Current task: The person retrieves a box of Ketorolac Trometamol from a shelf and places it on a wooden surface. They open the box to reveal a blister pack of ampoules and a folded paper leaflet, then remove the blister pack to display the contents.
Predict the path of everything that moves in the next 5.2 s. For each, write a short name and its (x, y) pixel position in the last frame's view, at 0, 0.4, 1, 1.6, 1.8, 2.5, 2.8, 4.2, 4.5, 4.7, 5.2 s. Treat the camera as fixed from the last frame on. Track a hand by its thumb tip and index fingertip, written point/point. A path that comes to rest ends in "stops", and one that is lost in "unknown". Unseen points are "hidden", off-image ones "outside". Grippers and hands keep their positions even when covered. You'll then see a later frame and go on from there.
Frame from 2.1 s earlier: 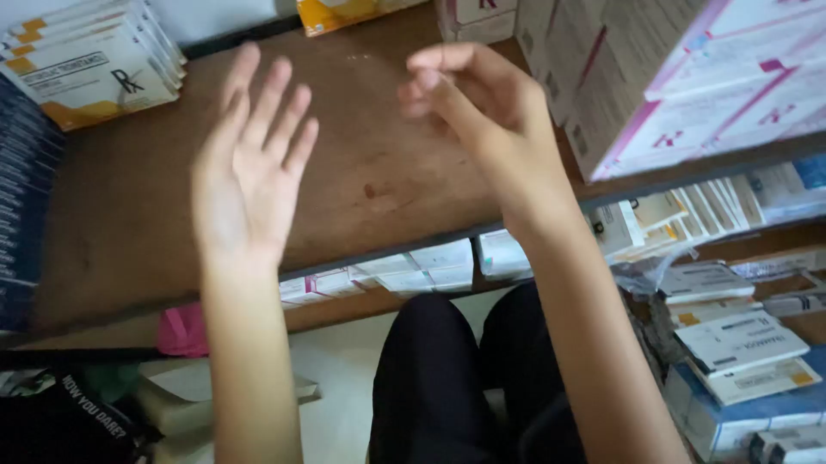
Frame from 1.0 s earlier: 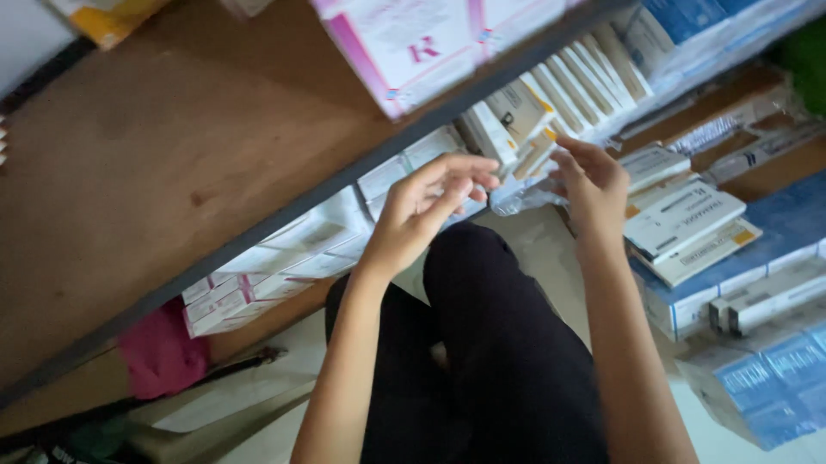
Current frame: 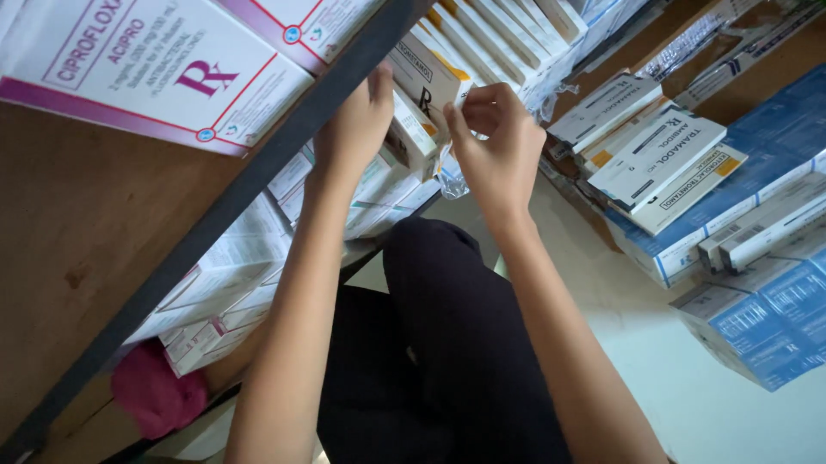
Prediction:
white and orange Ketorolac Trometamol box: (426, 75) (449, 84) (489, 89) (536, 105) (537, 113) (533, 122) (538, 124) (465, 180) (347, 230) (264, 274) (72, 351)
left hand: (385, 62)/(378, 57) (392, 67)/(384, 61) (410, 54)/(403, 40) (445, 74)/(453, 47) (445, 83)/(453, 54) (443, 101)/(446, 70) (445, 102)/(450, 67) (268, 209)/(277, 160) (93, 310)/(62, 275) outside outside
right hand: (449, 106)/(466, 105) (487, 116)/(502, 115) (553, 130)/(548, 123) (620, 154)/(609, 139) (616, 159)/(610, 143) (619, 160)/(611, 146) (629, 160)/(620, 145) (619, 206)/(614, 169) (512, 245)/(509, 206) (417, 282)/(418, 239) (174, 339)/(187, 293)

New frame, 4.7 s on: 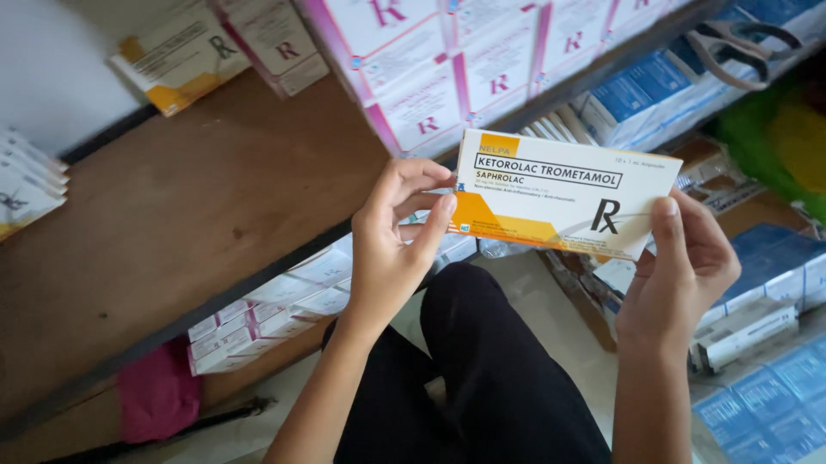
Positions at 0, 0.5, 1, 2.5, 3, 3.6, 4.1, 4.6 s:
white and orange Ketorolac Trometamol box: (564, 193) (438, 212) (340, 241) (303, 190) (268, 194) stops
left hand: (452, 198)/(443, 178) (325, 235)/(307, 213) (235, 272)/(218, 253) (212, 204)/(221, 180) (283, 237)/(209, 171) (272, 238)/(197, 168) (277, 240)/(203, 170) (282, 241)/(207, 170)
right hand: (667, 205)/(663, 188) (545, 200)/(540, 186) (438, 216)/(440, 202) (371, 175)/(364, 148) (334, 181)/(331, 158) (340, 174)/(330, 157) (336, 177)/(329, 160) (340, 176)/(335, 162)

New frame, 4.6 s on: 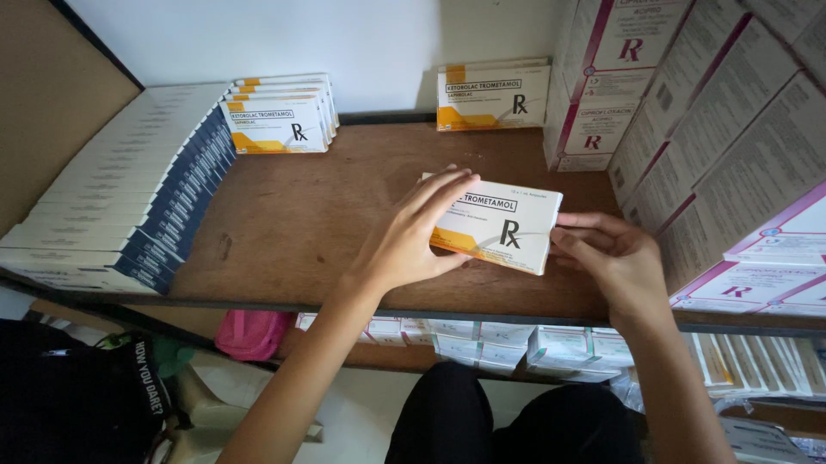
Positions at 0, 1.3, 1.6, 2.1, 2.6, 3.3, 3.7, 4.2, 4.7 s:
white and orange Ketorolac Trometamol box: (490, 222) (494, 217) (499, 217) (508, 216) (508, 210) (499, 208) (499, 206) (508, 204) (504, 221)
left hand: (474, 260)/(474, 178) (478, 259)/(465, 167) (478, 257)/(461, 164) (454, 228)/(452, 162) (458, 210)/(441, 167) (463, 234)/(462, 187) (465, 227)/(463, 179) (459, 199)/(453, 173) (459, 199)/(458, 182)
right hand: (563, 238)/(557, 221) (559, 232)/(558, 215) (572, 230)/(569, 214) (584, 229)/(582, 211) (579, 224)/(577, 210) (565, 237)/(573, 182) (559, 235)/(571, 185) (565, 219)/(575, 196) (577, 225)/(585, 217)

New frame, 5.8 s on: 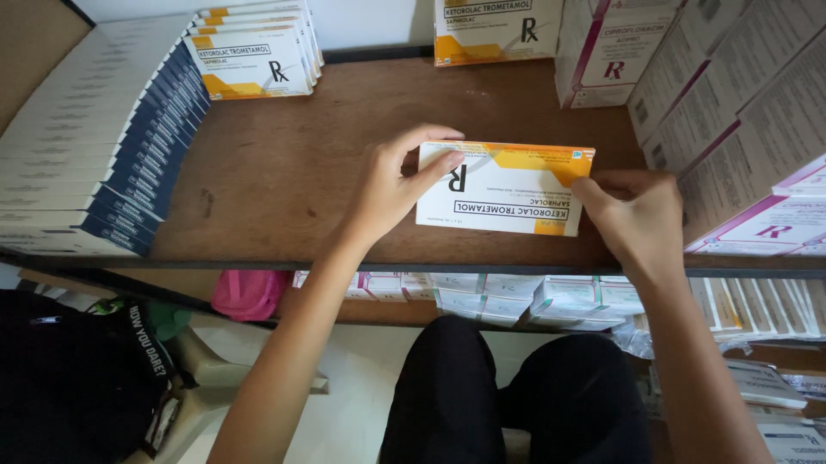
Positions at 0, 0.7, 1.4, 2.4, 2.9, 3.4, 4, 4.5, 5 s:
white and orange Ketorolac Trometamol box: (502, 188) (501, 185) (501, 177) (501, 178) (500, 173) stops
right hand: (582, 186)/(585, 191) (579, 182)/(583, 175) (588, 167)/(593, 158) (578, 173)/(593, 178) (598, 176)/(597, 170) (583, 165)/(593, 163) (588, 172)/(600, 168) (594, 174)/(588, 170) (577, 181)/(587, 173)

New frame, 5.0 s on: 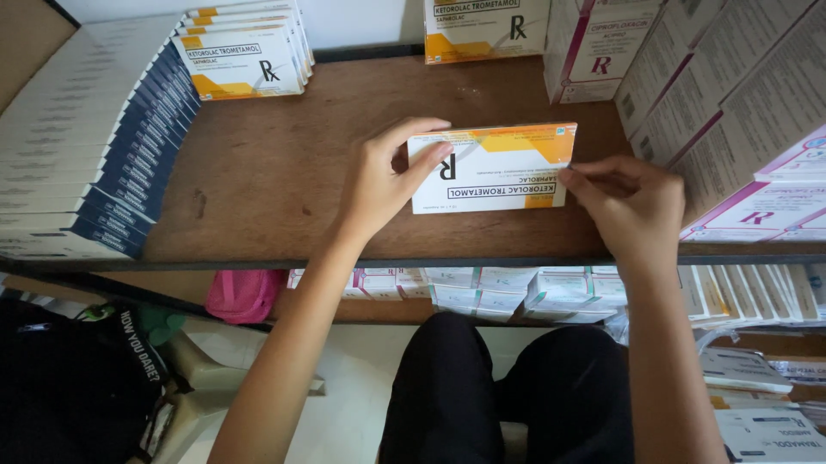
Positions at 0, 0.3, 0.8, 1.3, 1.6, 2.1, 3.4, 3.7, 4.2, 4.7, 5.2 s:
left hand: (447, 149)/(442, 126) (442, 141)/(439, 121) (435, 136)/(428, 118) (483, 225)/(460, 119) (478, 217)/(460, 121) (477, 219)/(458, 123) (479, 222)/(466, 127) (478, 222)/(464, 126) (478, 222)/(466, 125) stops
right hand: (566, 176)/(575, 169) (566, 179)/(574, 172) (566, 191)/(562, 183) (567, 191)/(558, 184) (571, 187)/(562, 180) (563, 189)/(558, 174) (553, 184)/(565, 171) (565, 183)/(570, 169) (553, 188)/(557, 176) (562, 189)/(559, 176) (559, 195)/(576, 180)

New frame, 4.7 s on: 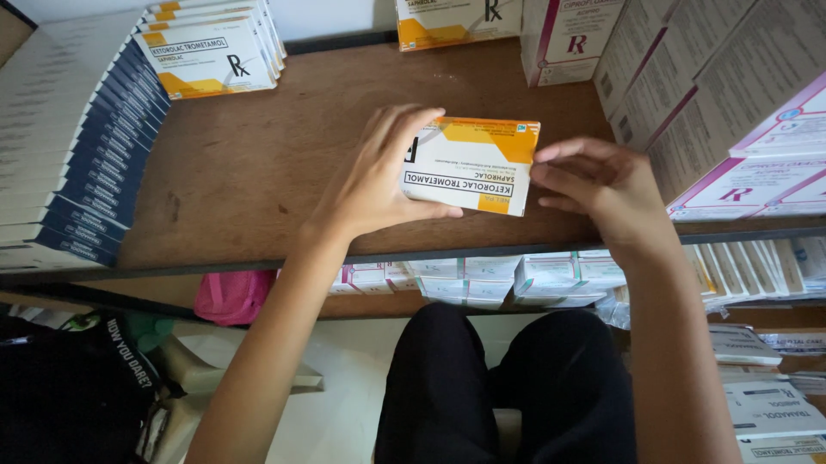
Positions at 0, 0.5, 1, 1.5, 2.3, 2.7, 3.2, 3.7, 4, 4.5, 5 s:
white and orange Ketorolac Trometamol box: (458, 164) (462, 170) (462, 171) (468, 178) (462, 170) (465, 174) (465, 176) (470, 180) (472, 178) (467, 157) (476, 142)
left hand: (457, 215)/(438, 112) (459, 217)/(443, 115) (456, 218)/(442, 118) (458, 219)/(447, 124) (455, 215)/(441, 119) (457, 219)/(447, 123) (455, 220)/(449, 123) (457, 221)/(453, 129) (461, 220)/(454, 128) (464, 206)/(441, 114) (469, 190)/(445, 96)
right hand: (541, 173)/(538, 159) (539, 179)/(555, 163) (540, 182)/(547, 152) (533, 191)/(545, 146) (557, 158)/(543, 138) (559, 152)/(545, 143) (549, 156)/(545, 151) (546, 167)/(541, 161) (545, 158)/(539, 156) (541, 128)/(540, 129) (544, 114)/(539, 115)

